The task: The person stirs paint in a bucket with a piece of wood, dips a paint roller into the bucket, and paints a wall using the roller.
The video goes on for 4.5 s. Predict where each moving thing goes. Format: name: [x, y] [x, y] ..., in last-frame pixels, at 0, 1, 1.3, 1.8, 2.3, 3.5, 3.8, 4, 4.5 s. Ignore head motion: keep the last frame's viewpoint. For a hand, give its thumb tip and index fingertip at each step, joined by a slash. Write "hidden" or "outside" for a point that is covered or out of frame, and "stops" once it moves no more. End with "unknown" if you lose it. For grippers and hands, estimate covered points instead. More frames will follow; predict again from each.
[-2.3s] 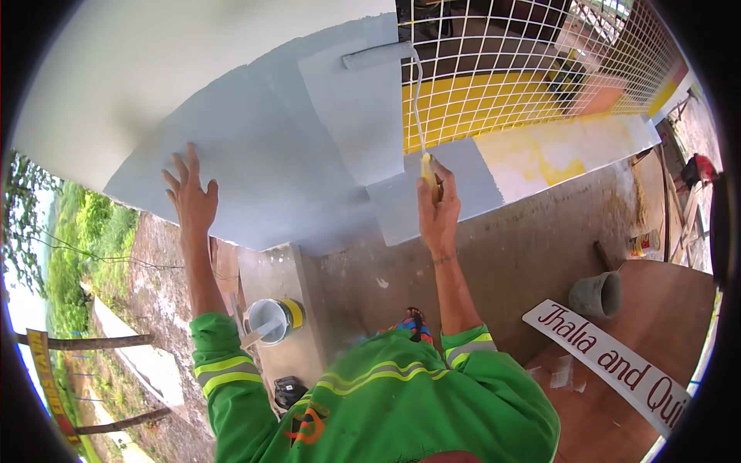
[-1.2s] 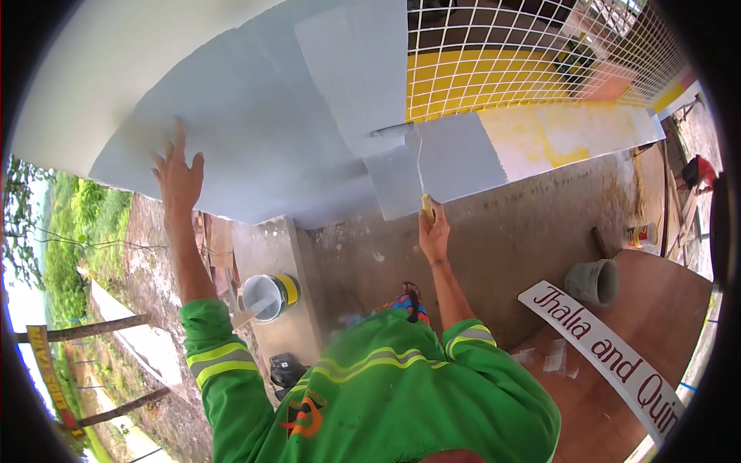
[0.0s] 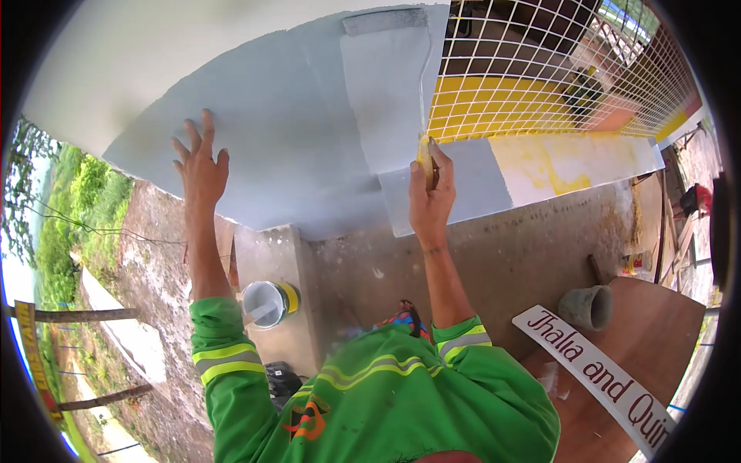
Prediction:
paint roller with yellow handle: [421, 79] [380, 86] [379, 81] [387, 183] [388, 197] [416, 202] [430, 252] [429, 253] [424, 245]
right hand: [417, 165]/[428, 145] [376, 172]/[390, 150] [375, 171]/[389, 147] [386, 238]/[394, 223] [389, 244]/[396, 232] [417, 243]/[423, 233] [434, 303]/[440, 291] [434, 305]/[439, 293] [428, 291]/[433, 280]

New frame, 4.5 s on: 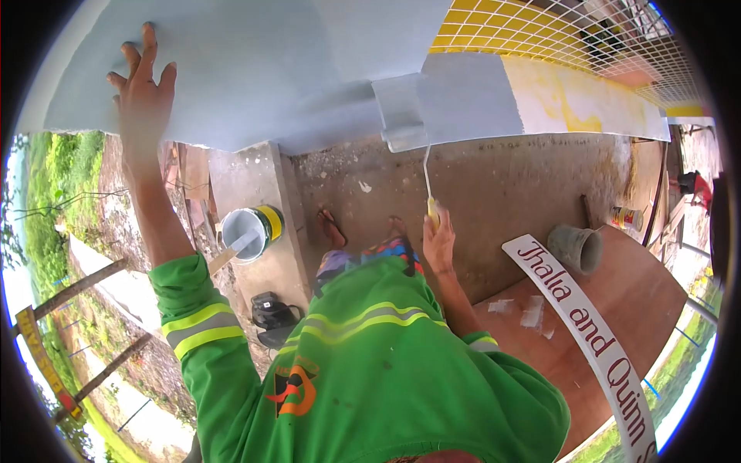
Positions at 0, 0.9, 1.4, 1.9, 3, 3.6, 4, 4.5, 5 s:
paint roller with yellow handle: [426, 164] [447, 151] [386, 64] outside [358, 116] [355, 107] [354, 111] [350, 115] [387, 10]
right hand: [429, 218]/[436, 205] [452, 202]/[457, 190] [383, 161]/[394, 139] [334, 93]/[351, 68] [359, 169]/[366, 156] [353, 166]/[364, 153] [354, 166]/[363, 153] [351, 167]/[360, 156] [367, 118]/[384, 96]

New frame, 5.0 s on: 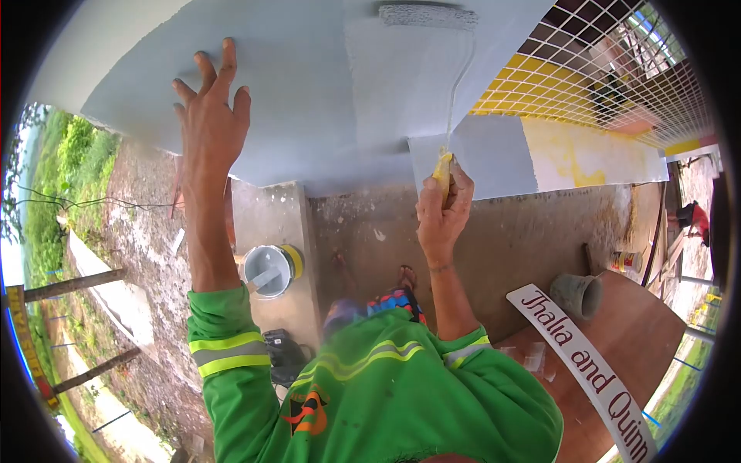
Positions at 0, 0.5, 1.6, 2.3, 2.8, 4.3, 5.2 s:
paint roller with yellow handle: [455, 86] [428, 167] [470, 152] [534, 84] [378, 68] [379, 94] [378, 40]
left hand: [240, 86]/[232, 43] [235, 90]/[233, 41] [248, 88]/[235, 36] [242, 95]/[230, 45] [229, 108]/[218, 61] [212, 114]/[204, 71] [211, 117]/[204, 73]
right hand: [429, 182]/[443, 164] [424, 217]/[431, 208] [467, 206]/[473, 195] [513, 164]/[521, 148] [368, 172]/[381, 149] [361, 187]/[374, 170] [352, 156]/[371, 133]

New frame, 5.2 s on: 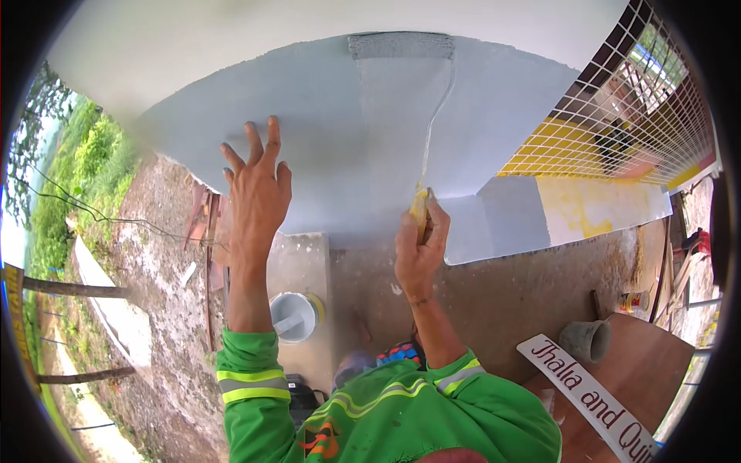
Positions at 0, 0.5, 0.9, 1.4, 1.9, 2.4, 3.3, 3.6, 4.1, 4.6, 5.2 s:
paint roller with yellow handle: [434, 116] [469, 121] [438, 206] [424, 240] [427, 245] [414, 240] [417, 233] [424, 227] [415, 242] [459, 143] [456, 216]
right hand: [407, 220]/[423, 199] [441, 224]/[455, 203] [429, 266]/[436, 256] [421, 273]/[427, 266] [429, 300]/[436, 289] [419, 277]/[424, 277] [419, 260]/[427, 258] [427, 261]/[436, 259] [420, 275]/[428, 271] [455, 223]/[468, 201] [443, 286]/[447, 275]

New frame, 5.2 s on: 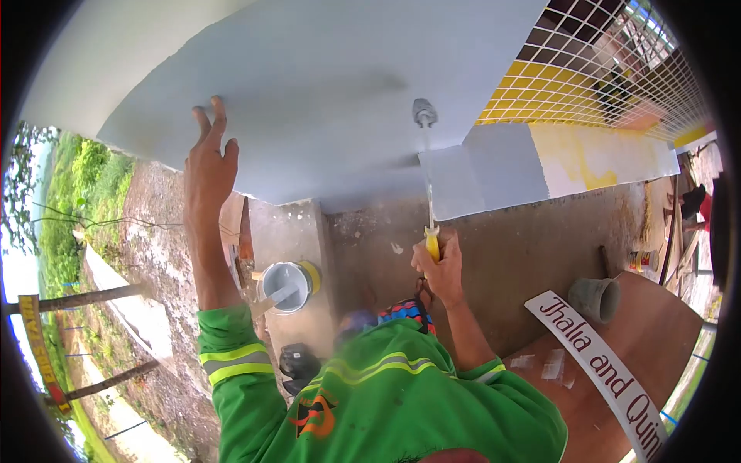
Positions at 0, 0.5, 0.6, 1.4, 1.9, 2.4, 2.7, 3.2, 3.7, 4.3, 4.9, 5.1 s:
paint roller with yellow handle: [428, 168] [388, 99] [378, 85] [358, 79] [378, 183] [350, 107] [366, 156] [375, 201] [359, 173] [289, 139] [275, 133] [254, 115]
left hand: [227, 143]/[218, 98] [223, 147]/[213, 100] [223, 146]/[213, 100] [235, 180]/[224, 139] [242, 204]/[242, 191] [274, 257]/[274, 263] [299, 292]/[296, 299] [306, 318]/[305, 317] [316, 321]/[313, 322] [314, 313]/[311, 313] stops
right hand: [419, 245]/[423, 233] [363, 188]/[359, 187] [362, 166]/[356, 164] [348, 155]/[345, 148] [375, 225]/[373, 231] [342, 175]/[335, 174] [359, 207]/[358, 205] [372, 231]/[373, 236] [354, 225]/[352, 229] [302, 214]/[300, 201] [283, 200]/[285, 184] [267, 192]/[268, 179]

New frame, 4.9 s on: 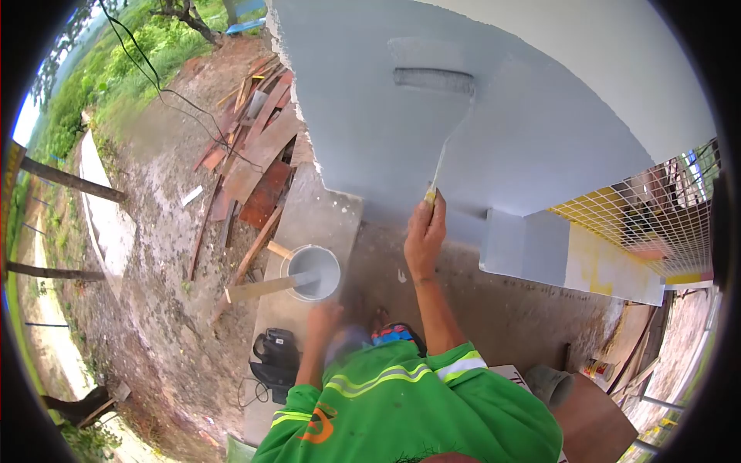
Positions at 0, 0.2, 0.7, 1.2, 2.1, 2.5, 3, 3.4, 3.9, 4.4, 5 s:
paint roller with yellow handle: [448, 139] [445, 112] [484, 139] [521, 138] [478, 176] [503, 122] [426, 211] [411, 225] [440, 194] [514, 142] [440, 224]
left hand: [341, 308]/[336, 306] [337, 307]/[335, 304] [336, 304]/[329, 303] [338, 310]/[329, 311] [340, 308]/[328, 315] [333, 316]/[326, 322] [311, 345]/[310, 349] [304, 347]/[304, 350] [306, 350]/[306, 352] [302, 334]/[305, 335] [297, 341]/[298, 341]
right hand: [424, 200]/[427, 186] [418, 186]/[418, 173] [452, 197]/[444, 188] [480, 195]/[468, 180] [453, 223]/[448, 212] [467, 181]/[459, 165] [408, 248]/[403, 250] [400, 250]/[394, 258] [418, 241]/[409, 238] [478, 199]/[467, 183] [427, 256]/[419, 263]

